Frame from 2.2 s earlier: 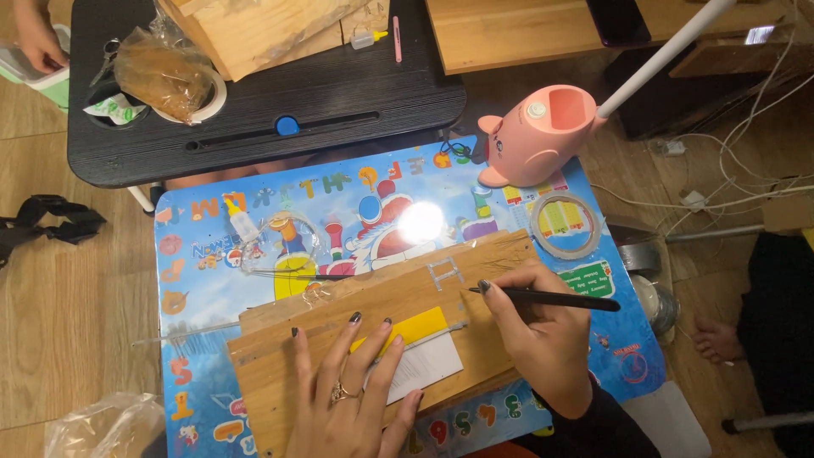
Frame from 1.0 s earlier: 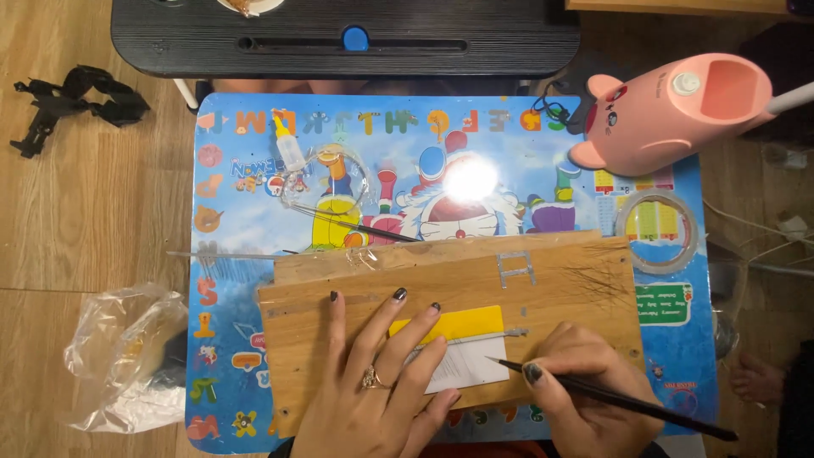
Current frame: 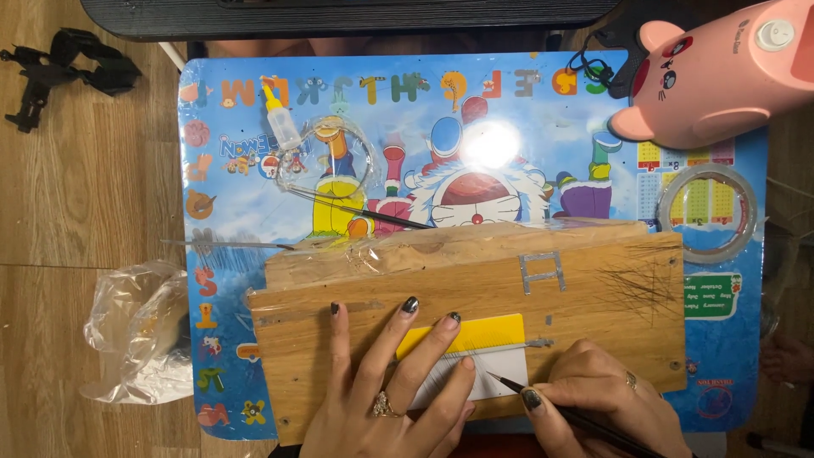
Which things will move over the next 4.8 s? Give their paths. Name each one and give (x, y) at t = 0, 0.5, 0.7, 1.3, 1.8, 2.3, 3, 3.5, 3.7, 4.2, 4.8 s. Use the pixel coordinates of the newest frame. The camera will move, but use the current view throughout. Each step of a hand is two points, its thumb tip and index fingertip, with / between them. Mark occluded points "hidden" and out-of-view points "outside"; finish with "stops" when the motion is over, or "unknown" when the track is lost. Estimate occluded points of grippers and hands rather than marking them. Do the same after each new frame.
black tweezers: (598, 426) (602, 430) (597, 427) (597, 430) (647, 452) (650, 444) outside (813, 433) (806, 419) (792, 414) outside
left hand: (469, 399)/(468, 362) (470, 399)/(469, 362) (470, 399)/(471, 361) (470, 399)/(479, 356) (476, 411)/(485, 365) (505, 437)/(490, 358) (486, 408)/(460, 347) (483, 409)/(459, 337) (490, 417)/(465, 344) stops
right hand: (531, 390)/(537, 387) (532, 397)/(541, 393) (529, 389)/(534, 389) (524, 393)/(531, 387) (539, 405)/(551, 397) (573, 426)/(584, 423) (748, 457)/(759, 432) (724, 375)/(728, 357) (717, 361)/(718, 349) (707, 352)/(705, 347) (730, 345)/(725, 349)

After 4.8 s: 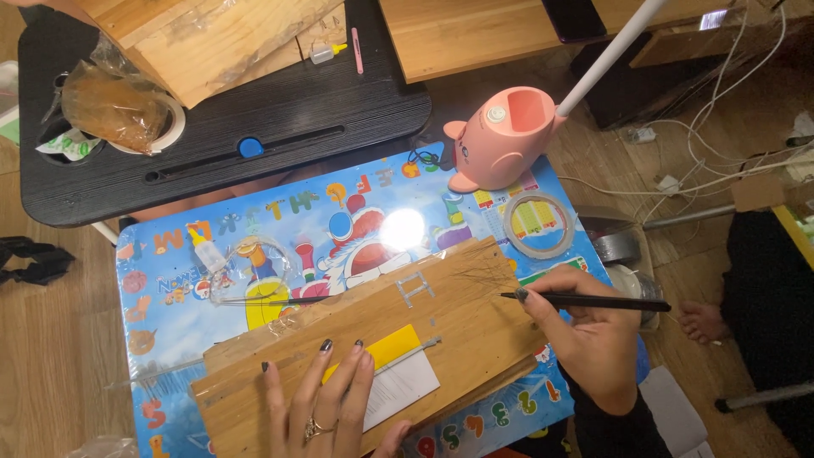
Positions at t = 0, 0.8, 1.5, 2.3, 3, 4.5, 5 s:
black tweezers: (586, 300) (573, 307) (561, 295) (449, 279) (488, 363) (489, 378) (476, 383)
left hand: (409, 417)/(366, 359) (407, 419)/(367, 361) (404, 426)/(365, 362) (401, 429)/(365, 368) (400, 426)/(362, 364) (383, 406)/(362, 378) (382, 403)/(365, 386)
right hand: (525, 292)/(526, 296) (525, 301)/(535, 312) (512, 323)/(522, 320) (426, 313)/(422, 318) (443, 342)/(446, 325) (437, 368)/(435, 371) (439, 382)/(439, 391)

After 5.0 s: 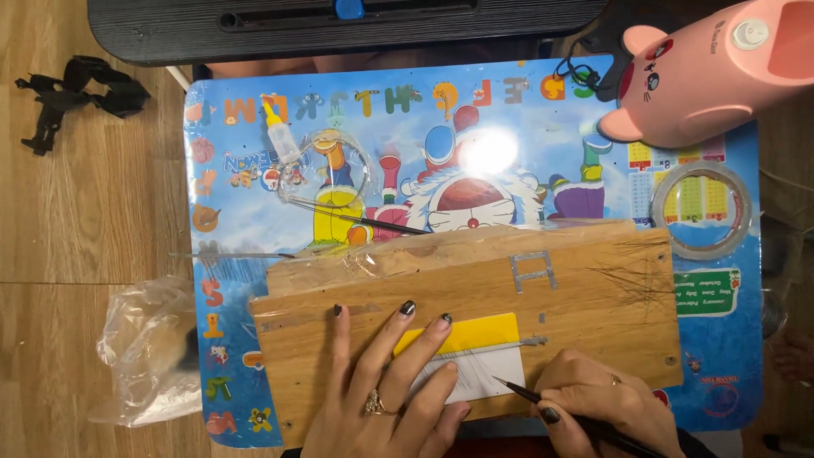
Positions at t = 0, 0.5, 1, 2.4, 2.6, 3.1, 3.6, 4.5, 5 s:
black tweezers: (595, 426) (587, 421) (585, 425) outside outside outside outside outside (702, 347)
left hand: (466, 404)/(449, 374) (462, 400)/(460, 365) (462, 401)/(473, 358) (483, 410)/(460, 345) (483, 407)/(459, 346) (483, 407)/(457, 340) (483, 405)/(456, 340) (482, 408)/(461, 343) (489, 419)/(463, 355)
right hand: (543, 403)/(535, 407) (535, 402)/(538, 393) (526, 399)/(532, 396) (728, 384)/(739, 364) (726, 377)/(735, 362) (732, 386)/(743, 377) (721, 362)/(725, 358) (727, 381)/(730, 382) (618, 321)/(616, 323)

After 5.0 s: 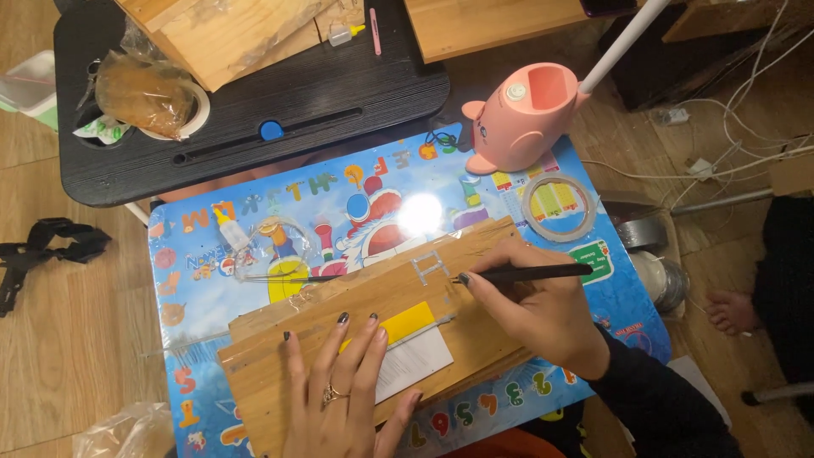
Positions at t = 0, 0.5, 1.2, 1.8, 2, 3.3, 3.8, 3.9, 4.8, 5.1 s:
black tweezers: (521, 274) (617, 268) (603, 288) (466, 246) (447, 232) (533, 326) (529, 322) (534, 323) (510, 332) (527, 330)
right hand: (470, 274)/(472, 277) (556, 277)/(555, 267) (544, 305)/(545, 301) (446, 289)/(453, 293) (441, 286)/(436, 285) (481, 306)/(479, 299) (478, 305)/(477, 298) (482, 304)/(483, 297) (467, 308)/(472, 301) (477, 305)/(481, 303)

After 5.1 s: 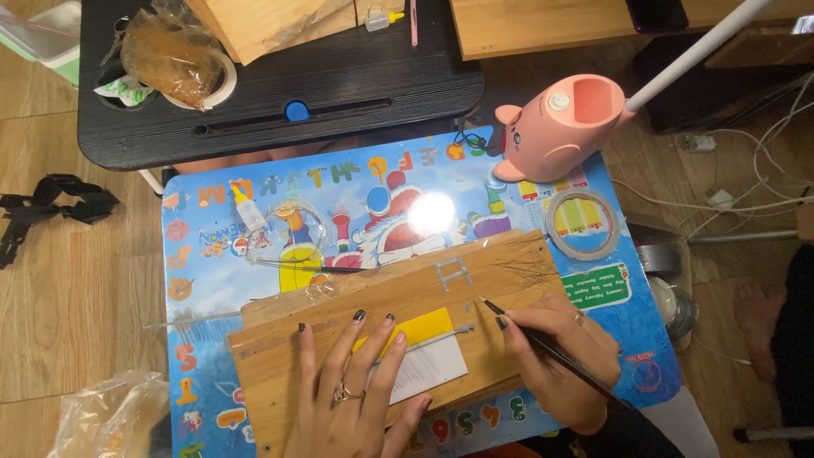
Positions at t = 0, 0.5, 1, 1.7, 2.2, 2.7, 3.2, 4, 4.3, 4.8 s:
black tweezers: (555, 352) (558, 338) (556, 340) (584, 373) (516, 393) (495, 396) (497, 400) (480, 409) (479, 428) (478, 425)
left hand: (429, 395)/(402, 341) (429, 397)/(400, 341) (428, 401)/(400, 342) (428, 398)/(398, 350) (421, 384)/(394, 355) (418, 380)/(395, 359) (406, 377)/(365, 357) (380, 380)/(345, 366) (373, 386)/(343, 385) (371, 389)/(345, 392)
right hand: (503, 319)/(508, 317) (506, 310)/(505, 317) (505, 307)/(507, 317) (515, 351)/(514, 350) (466, 378)/(462, 377) (458, 382)/(454, 381) (464, 390)/(457, 392) (486, 420)/(472, 408) (476, 432)/(476, 426) (479, 434)/(455, 403)

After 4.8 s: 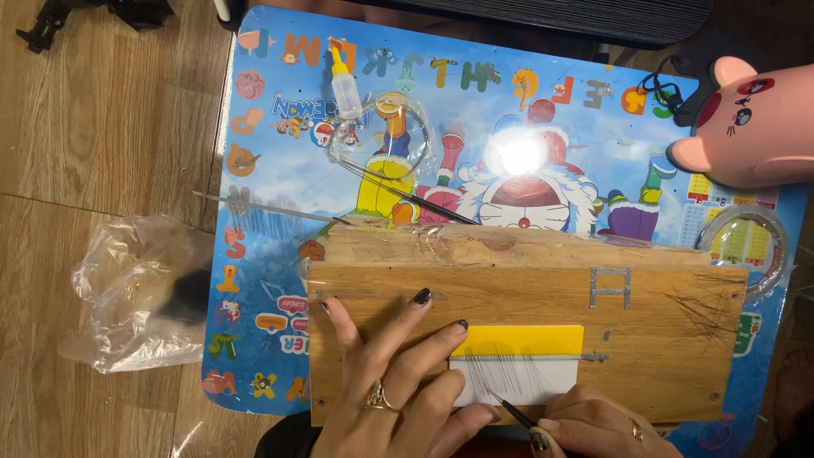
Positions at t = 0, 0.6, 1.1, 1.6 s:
black tweezers: (560, 450) (566, 453) (567, 455) outside
left hand: (489, 407)/(452, 395) (494, 410)/(474, 381) (497, 405)/(482, 373) (495, 408)/(483, 372)
right hand: (554, 456)/(540, 417) (525, 423)/(523, 424) (526, 423)/(525, 421) (526, 423)/(527, 419)

